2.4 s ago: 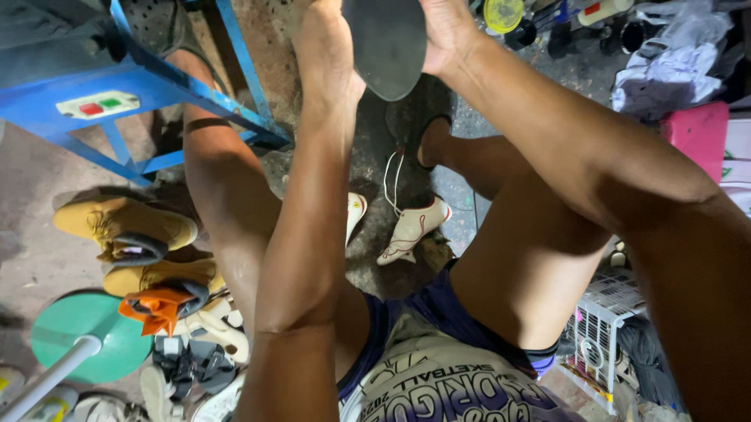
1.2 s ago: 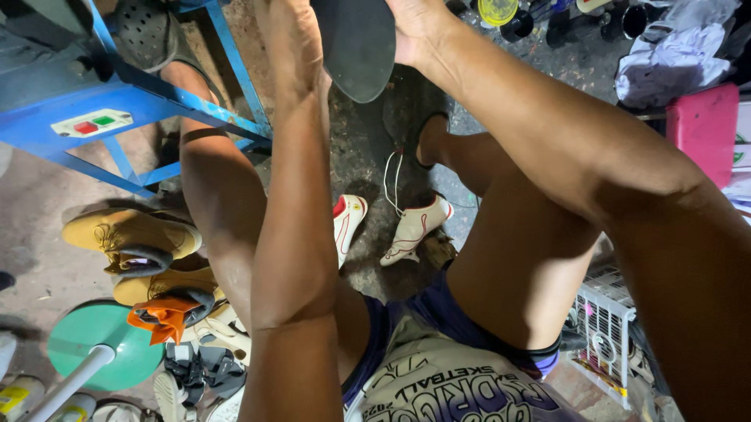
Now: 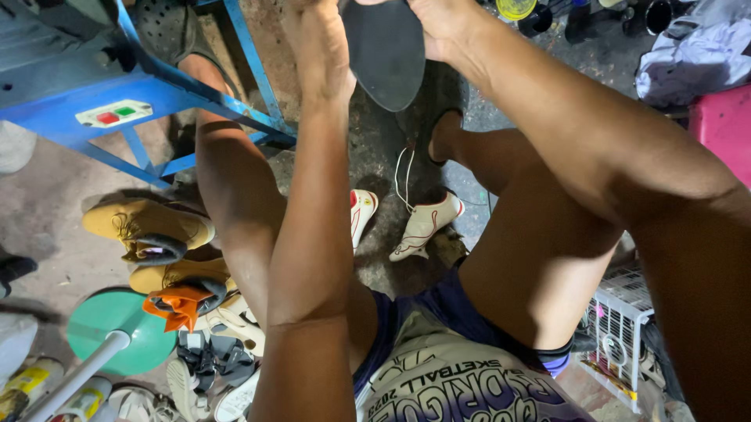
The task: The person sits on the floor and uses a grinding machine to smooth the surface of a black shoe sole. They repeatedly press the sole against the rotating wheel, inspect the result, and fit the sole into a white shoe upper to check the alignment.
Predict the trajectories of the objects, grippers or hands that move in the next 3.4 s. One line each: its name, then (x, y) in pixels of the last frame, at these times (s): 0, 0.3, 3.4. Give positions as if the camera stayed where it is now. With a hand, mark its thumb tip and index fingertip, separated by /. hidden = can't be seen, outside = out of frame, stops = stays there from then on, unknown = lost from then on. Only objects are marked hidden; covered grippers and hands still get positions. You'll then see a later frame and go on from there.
black rubber shoe sole: (384, 45) (377, 42) (403, 51)
left hand: outside/(325, 1) outside outside
right hand: outside/(358, 3) outside outside/(391, 8)

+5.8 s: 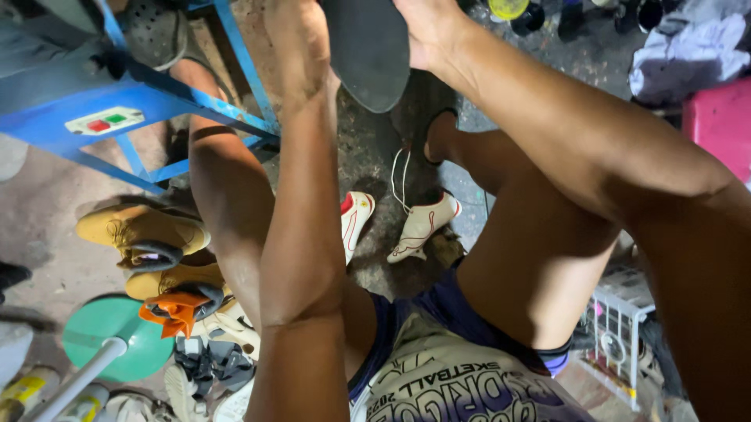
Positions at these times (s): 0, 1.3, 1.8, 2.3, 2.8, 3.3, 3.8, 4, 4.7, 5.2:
black rubber shoe sole: (367, 45) (379, 45) (353, 33) (375, 41) (372, 43) (338, 61) (338, 56) (352, 56) outside outside
left hand: outside outside outside outside outside (312, 17)/(338, 13) (282, 22)/(336, 24) (271, 10)/outside outside outside

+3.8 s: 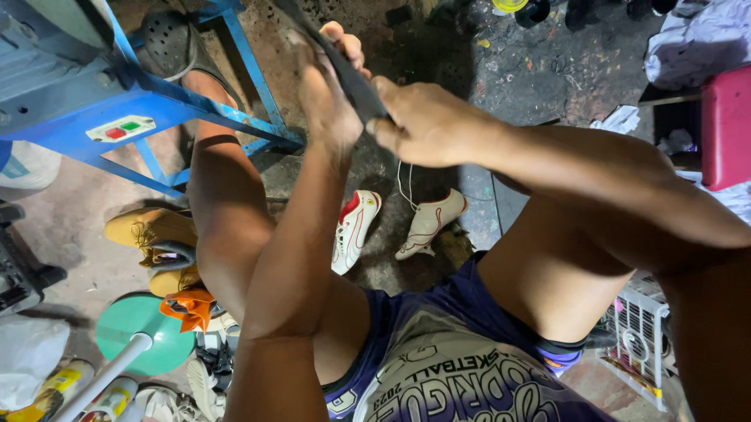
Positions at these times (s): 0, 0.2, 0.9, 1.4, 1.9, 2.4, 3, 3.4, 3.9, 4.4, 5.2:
black rubber shoe sole: (338, 63) (350, 63) outside (342, 4) (358, 29) (358, 29) (354, 16) (361, 23) (359, 37) stops
left hand: (287, 34)/(337, 35) (277, 23)/(322, 4) outside (304, 5)/outside outside outside outside (337, 4)/outside outside outside outside
right hand: (370, 129)/(380, 99) (373, 89)/(352, 60) outside (347, 31)/outside (349, 18)/outside (346, 9)/outside outside outside (361, 7)/outside (360, 1)/outside outside

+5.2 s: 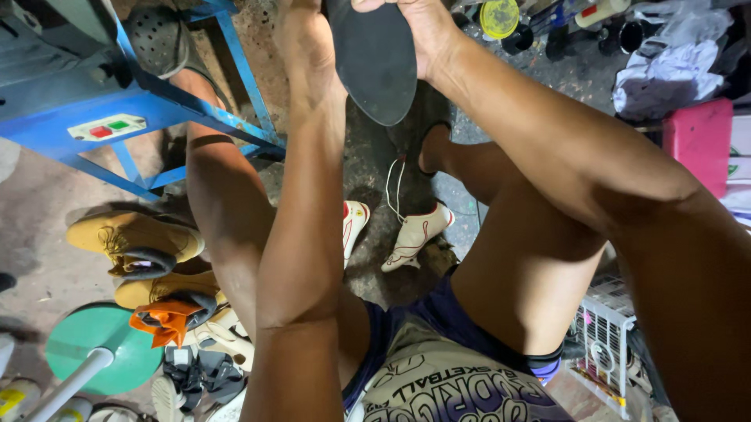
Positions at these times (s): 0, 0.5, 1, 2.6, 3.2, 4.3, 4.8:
black rubber shoe sole: (373, 49) (382, 67) (385, 58) (377, 69) (400, 79) hidden (415, 113)
white sneaker with red trim: (353, 229) (353, 229) (353, 229) (353, 229) (353, 229) (369, 216) (386, 200)
left hand: outside outside/(334, 6) outside (351, 34)/(350, 27) (312, 51)/(311, 75) (375, 201)/(351, 185) (371, 162)/(360, 145)
right hand: outside/(359, 5) (377, 24)/(365, 24) outside/(374, 15) (387, 50)/(379, 37) (401, 67)/(416, 59) unknown

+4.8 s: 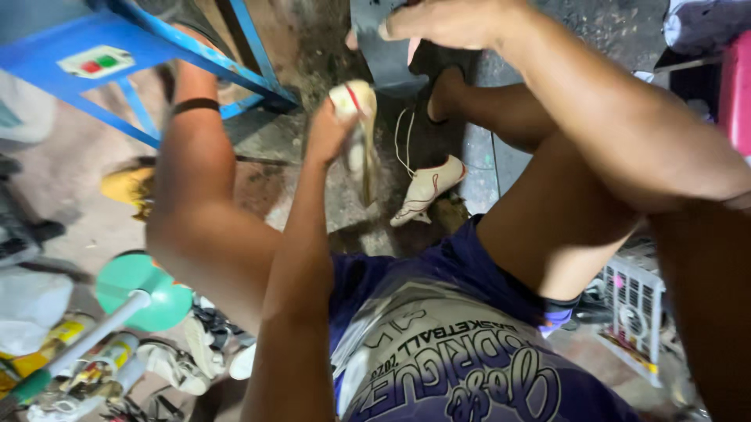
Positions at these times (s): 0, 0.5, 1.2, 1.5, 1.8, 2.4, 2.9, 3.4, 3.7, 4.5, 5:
black rubber shoe sole: (385, 45) (448, 143) (362, 123) (376, 128) (400, 139) (365, 147) (365, 157) (352, 167) (312, 149) (289, 160) (298, 138)
white sneaker with red trim: (358, 141) (331, 226) (270, 254) (261, 240) (268, 232) (254, 239) (285, 234) (293, 236) (257, 228) (208, 248) (213, 241)
left hand: (358, 111)/(348, 94) (263, 85)/(332, 69) (277, 88)/(325, 61) (299, 104)/(316, 85) (294, 124)/(314, 109) (277, 107)/(309, 104) (275, 95)/(325, 76) (302, 120)/(313, 82) (226, 117)/(250, 83) (180, 139)/(205, 74) (214, 114)/(217, 59)
right hand: (395, 32)/(385, 34) (455, 166)/(499, 136) (370, 112)/(374, 86) (379, 131)/(407, 96) (394, 144)/(393, 92) (371, 149)/(385, 125) (377, 147)/(377, 129) (358, 156)/(375, 124) (347, 249)/(354, 148) (341, 221)/(338, 141) (344, 213)/(337, 137)

